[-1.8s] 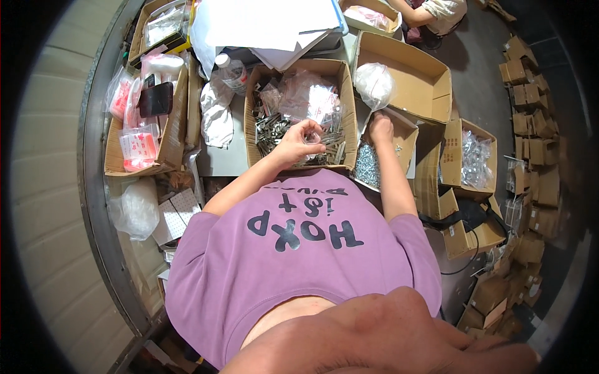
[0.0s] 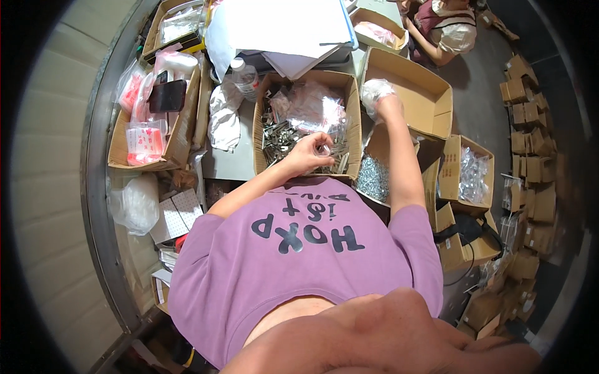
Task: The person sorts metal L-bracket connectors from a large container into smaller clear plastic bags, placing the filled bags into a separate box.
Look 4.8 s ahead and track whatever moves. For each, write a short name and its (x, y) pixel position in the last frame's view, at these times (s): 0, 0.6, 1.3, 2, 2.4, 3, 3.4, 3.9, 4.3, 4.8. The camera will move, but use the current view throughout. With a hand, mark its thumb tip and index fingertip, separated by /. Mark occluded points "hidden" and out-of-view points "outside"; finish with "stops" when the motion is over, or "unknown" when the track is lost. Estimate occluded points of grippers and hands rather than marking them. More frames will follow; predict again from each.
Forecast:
small clear plastic bag: (323, 150) (323, 147) (334, 150) (332, 149) (331, 146) (327, 148) (329, 140) (338, 139) (355, 152) (369, 163)
left hand: (333, 164)/(332, 148) (333, 159)/(331, 145) (343, 163)/(344, 145) (331, 154)/(341, 145) (325, 146)/(326, 143) (327, 147)/(327, 138) (319, 144)/(323, 135) (330, 145)/(332, 137) (354, 145)/(355, 144) (365, 155)/(364, 156)
right hand: (374, 100)/(379, 95) (386, 105)/(390, 97) (343, 145)/(342, 133) (346, 137)/(344, 140) (347, 146)/(340, 141) (337, 154)/(334, 147) (372, 132)/(372, 129) (348, 144)/(352, 139) (361, 154)/(366, 143) (379, 167)/(381, 164)

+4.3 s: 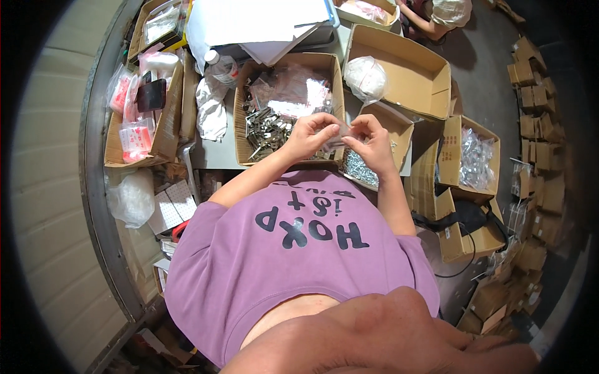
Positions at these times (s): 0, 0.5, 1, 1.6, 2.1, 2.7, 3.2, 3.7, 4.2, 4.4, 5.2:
small clear plastic bag: (339, 136) (355, 147) hidden hidden hidden hidden hidden hidden hidden hidden hidden
small clear plastic bag: hidden hidden hidden (307, 103) (308, 100) (304, 118) (299, 110) (310, 122) (327, 119) (324, 124) (324, 127)
left hand: (336, 128)/(339, 127) (349, 139)/(349, 140) (300, 115)/(299, 106) (294, 109)/(296, 101) (304, 116)/(296, 116) (308, 124)/(308, 106) (298, 119)/(299, 100) (315, 136)/(322, 115) (332, 137)/(341, 114) (329, 139)/(336, 117) (329, 143)/(337, 122)
right hand: (345, 138)/(351, 126) (366, 152)/(368, 148) (465, 150)/(464, 154) (317, 116)/(320, 102) (313, 117)/(313, 105) (309, 141)/(302, 130) (310, 152)/(309, 146) (315, 130)/(312, 127) (383, 141)/(385, 138) (379, 141)/(380, 139) (350, 106)/(352, 101)

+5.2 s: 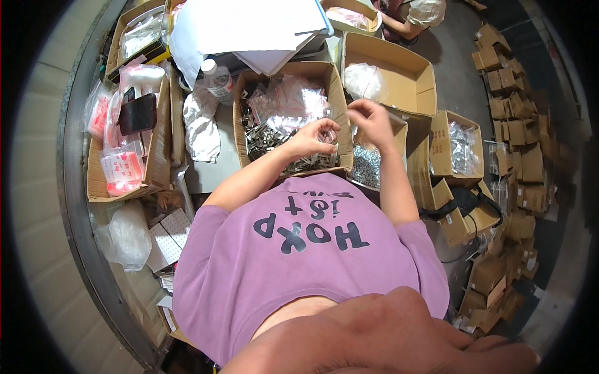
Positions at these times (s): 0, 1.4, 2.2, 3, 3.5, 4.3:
left hand: (335, 152)/(338, 130) (333, 148)/(339, 123) (328, 129)/(328, 130) (309, 118)/(307, 111) (307, 109)/(304, 107) (323, 118)/(324, 108)
right hand: (352, 113)/(352, 108) (337, 135)/(338, 128) (339, 140)/(343, 137) (440, 121)/(440, 122) (344, 125)/(345, 120) (337, 102)/(353, 85)

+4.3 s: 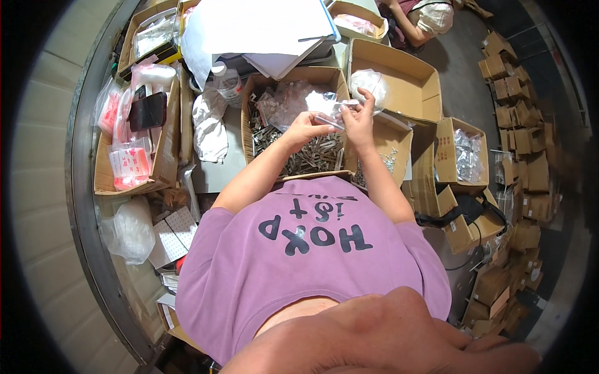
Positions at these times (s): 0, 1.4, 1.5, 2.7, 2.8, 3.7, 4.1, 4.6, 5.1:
small clear plastic bag: (328, 110) (331, 124) (329, 127) (332, 133) (331, 133) (330, 134) (334, 140) stops
left hand: (329, 122)/(330, 113) (330, 132)/(335, 109) (328, 133)/(331, 113) (334, 143)/(338, 128) (334, 145)/(339, 130) (340, 147)/(344, 131) (340, 152)/(346, 137) (338, 149)/(343, 133) (341, 147)/(345, 133)
right hand: (342, 107)/(358, 90) (334, 147)/(330, 136) (332, 144)/(328, 135) (347, 136)/(345, 130) (346, 139)/(343, 132) (374, 150)/(373, 143) (363, 118)/(363, 114) (362, 98)/(362, 89) (369, 95)/(369, 87)

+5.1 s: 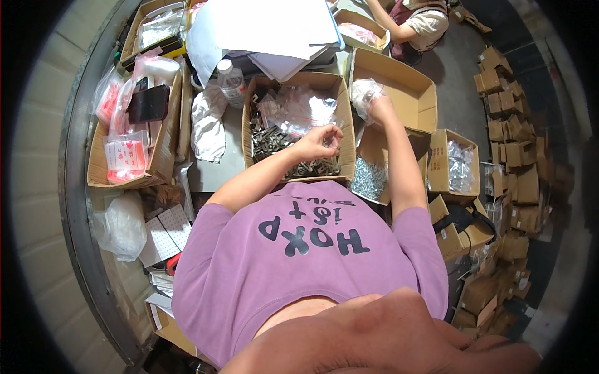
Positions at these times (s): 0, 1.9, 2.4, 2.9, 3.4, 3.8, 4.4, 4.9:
small clear plastic bag: (330, 142) (399, 136) hidden hidden hidden hidden hidden hidden
left hand: (336, 153)/(341, 139) (334, 132)/(333, 126) (324, 113)/(324, 106) (324, 124)/(321, 119) (327, 134)/(327, 123) (320, 126)/(316, 114) (323, 128)/(321, 117) (324, 142)/(326, 128)
right hand: (364, 103)/(365, 95) (416, 140)/(416, 146) (416, 138)/(416, 139) (342, 139)/(344, 133) (330, 141)/(331, 130) (328, 144)/(325, 137) (330, 144)/(328, 139) (345, 140)/(343, 136)

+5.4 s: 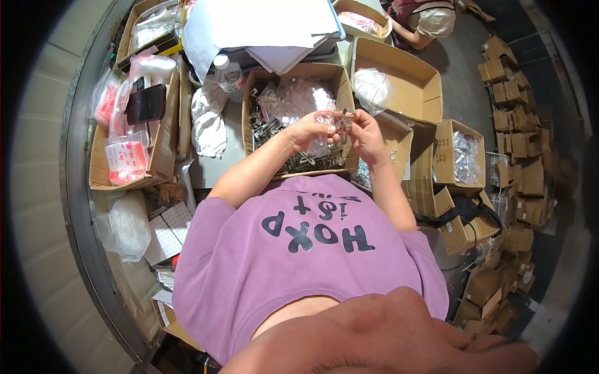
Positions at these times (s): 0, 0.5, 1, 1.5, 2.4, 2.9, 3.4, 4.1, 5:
small clear plastic bag: (326, 129) (329, 125) (331, 128) (331, 129) (334, 134) (330, 124) (327, 120) (314, 105) (320, 110)
left hand: (334, 128)/(337, 119) (336, 137)/(336, 122) (341, 143)/(342, 131) (340, 143)/(340, 131) (340, 151)/(342, 138) (340, 140)/(340, 127) (337, 135)/(338, 122) (325, 112)/(321, 98) (331, 123)/(332, 108)
right hand: (349, 123)/(350, 120) (342, 125)/(341, 120) (374, 136)/(375, 131) (370, 148)/(369, 143) (359, 121)/(359, 113) (368, 89)/(369, 82) (383, 97)/(384, 95) (338, 121)/(339, 120) (334, 111)/(335, 107)

